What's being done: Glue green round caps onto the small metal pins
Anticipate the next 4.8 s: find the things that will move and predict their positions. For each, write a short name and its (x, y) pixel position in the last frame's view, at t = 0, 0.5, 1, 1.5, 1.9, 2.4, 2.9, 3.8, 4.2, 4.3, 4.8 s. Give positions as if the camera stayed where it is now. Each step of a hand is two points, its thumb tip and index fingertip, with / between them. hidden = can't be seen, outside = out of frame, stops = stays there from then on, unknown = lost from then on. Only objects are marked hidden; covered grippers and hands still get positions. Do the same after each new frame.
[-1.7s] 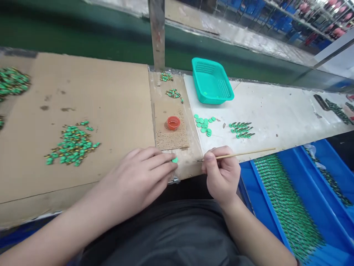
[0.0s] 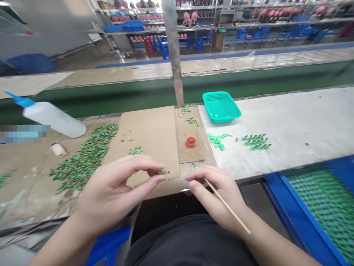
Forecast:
wooden glue applicator stick with metal tip: (220, 198) (229, 194) (218, 172) (223, 153) (224, 154) (222, 158) (210, 151) (201, 151) (208, 144) (206, 145) (198, 144)
small green and gold pin figure: (163, 172) (192, 187) (190, 169) (195, 165) (195, 166) (197, 167) (198, 169) (199, 168) (199, 168) (199, 168) (196, 169)
left hand: (158, 172)/(159, 171) (186, 187)/(190, 187) (186, 168)/(188, 170) (192, 166)/(194, 166) (193, 166)/(194, 167) (195, 168)/(196, 169) stops
right hand: (189, 183)/(187, 185) (188, 190)/(197, 193) (220, 168)/(208, 150) (218, 155)/(218, 146) (215, 157)/(215, 164) (212, 162)/(210, 166) (198, 164)/(199, 171) (195, 164)/(194, 170) (197, 159)/(202, 168) (197, 160)/(201, 169) (194, 162)/(195, 168)

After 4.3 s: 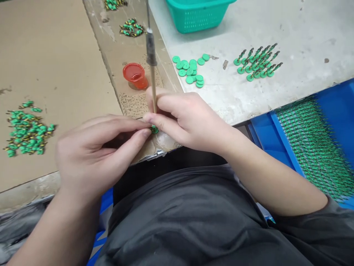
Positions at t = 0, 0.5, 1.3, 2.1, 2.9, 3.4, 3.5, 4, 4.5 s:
wooden glue applicator stick with metal tip: (153, 74) (133, 76) (211, 94) (251, 135) (285, 136) (280, 137) (287, 138) (149, 177) (224, 152)
green round cap: (155, 129) (149, 136) (133, 152) (222, 86) (241, 77) stops
small green and gold pin figure: (152, 128) (141, 132) (112, 142) (226, 72) (247, 69) stops
green round cap: hidden hidden hidden hidden hidden (190, 75) (184, 80) (127, 124) (142, 126)
left hand: (148, 127)/(151, 128) (148, 129)/(150, 130) (110, 134)/(109, 141) (233, 68)/(216, 82) (201, 61)/(195, 67) (189, 77)/(183, 88) (175, 106)/(167, 113) (126, 181)/(170, 170) (137, 130)/(156, 126)
right hand: (137, 113)/(155, 128) (133, 118)/(145, 129) (175, 114)/(186, 126) (230, 140)/(233, 153) (269, 139)/(263, 153) (257, 142)/(250, 152) (258, 141)/(249, 149) (169, 194)/(168, 205) (189, 117)/(190, 120)

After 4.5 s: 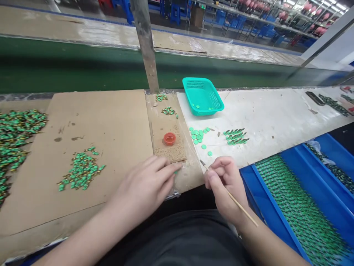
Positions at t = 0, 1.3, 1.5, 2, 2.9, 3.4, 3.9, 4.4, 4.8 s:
wooden glue applicator stick with metal tip: (228, 193) (187, 121) (187, 121) (187, 121) (204, 167) (204, 167) (203, 167) (204, 167) (190, 123)
left hand: (174, 175)/(182, 172) (166, 189)/(172, 186) (166, 189)/(172, 187) (167, 193)/(174, 188) (168, 197)/(176, 187) (169, 197)/(177, 187) (168, 197)/(178, 184) (168, 196)/(176, 184) (165, 193)/(175, 182)
right hand: (208, 171)/(207, 172) (168, 127)/(173, 138) (166, 127)/(173, 138) (167, 128)/(171, 139) (177, 166)/(179, 175) (175, 167)/(179, 177) (174, 168)/(178, 179) (177, 166)/(178, 174) (170, 133)/(173, 139)

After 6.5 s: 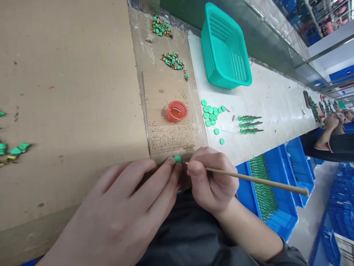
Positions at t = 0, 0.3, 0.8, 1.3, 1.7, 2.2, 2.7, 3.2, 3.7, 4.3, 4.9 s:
wooden glue applicator stick with metal tip: (243, 177) (242, 174) (266, 162) (256, 163) (257, 186) (250, 192) (260, 207) (305, 262) (289, 262) (239, 218) (240, 151)
small green and gold pin figure: hidden hidden hidden hidden hidden hidden hidden hidden outside (194, 230) (182, 162)
left hand: (163, 193)/(178, 174) (162, 192)/(178, 174) (169, 188)/(180, 170) (177, 186)/(183, 176) outside/(0, 147) unknown
right hand: (192, 165)/(191, 176) (189, 164)/(190, 177) (226, 156)/(218, 166) (234, 161)/(222, 170) (229, 171)/(216, 176) (225, 175)/(214, 178) (240, 189)/(209, 183) unknown

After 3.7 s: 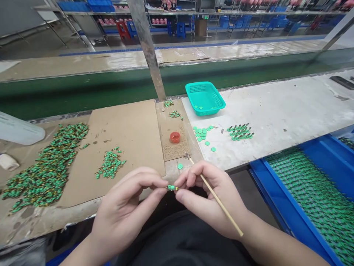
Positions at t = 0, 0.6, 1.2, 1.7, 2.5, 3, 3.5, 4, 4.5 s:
wooden glue applicator stick with metal tip: (212, 192) (199, 182) (204, 147) (198, 157) (200, 148) (195, 151) (184, 152) (199, 147) (190, 147)
small green and gold pin figure: (173, 188) (171, 177) (181, 160) (183, 161) (185, 162) (185, 164) stops
left hand: (158, 183)/(167, 189) (167, 176)/(171, 177) (175, 164)/(180, 164) (178, 166)/(182, 165) (179, 165)/(181, 165) (179, 165)/(181, 166) (178, 165)/(182, 165) (181, 169)/(181, 167) (181, 168)/(179, 170)
right hand: (172, 202)/(189, 190) (191, 174)/(189, 159) (197, 152)/(196, 144) (189, 158)/(189, 164) (182, 157)/(185, 165) (181, 157)/(180, 163) (178, 160)/(179, 164) (183, 158)/(183, 161) (177, 162)/(177, 160)

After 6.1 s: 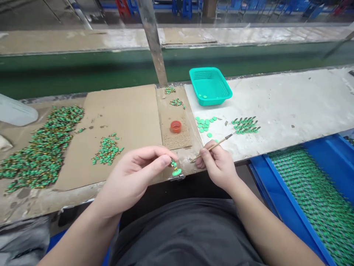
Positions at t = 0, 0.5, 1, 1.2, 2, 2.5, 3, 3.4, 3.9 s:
wooden glue applicator stick with metal tip: (215, 146) (226, 171) (263, 176) (269, 177) (260, 179) (233, 147) (190, 110) (183, 111) (188, 110)
green round cap: (176, 172) (196, 156) (255, 129) (261, 131) (256, 135) stops
small green and gold pin figure: (174, 164) (194, 151) (256, 125) (262, 128) (260, 132) stops
green round cap: (216, 140) (216, 140) hidden hidden hidden (176, 156) stops
left hand: (177, 155)/(174, 164) (205, 149)/(193, 152) (260, 124)/(254, 126) (265, 125)/(261, 128) (212, 142)/(210, 144) (175, 157)/(174, 158) (169, 172)/(177, 164) (169, 175)/(177, 165) (168, 177)/(178, 165)
right hand: (199, 147)/(202, 157) (217, 172)/(217, 184) (254, 173)/(252, 185) (259, 173)/(257, 186) (251, 182)/(253, 148) (231, 143)/(217, 149) (174, 114)/(179, 122) (169, 116)/(173, 124) (170, 115)/(175, 124)

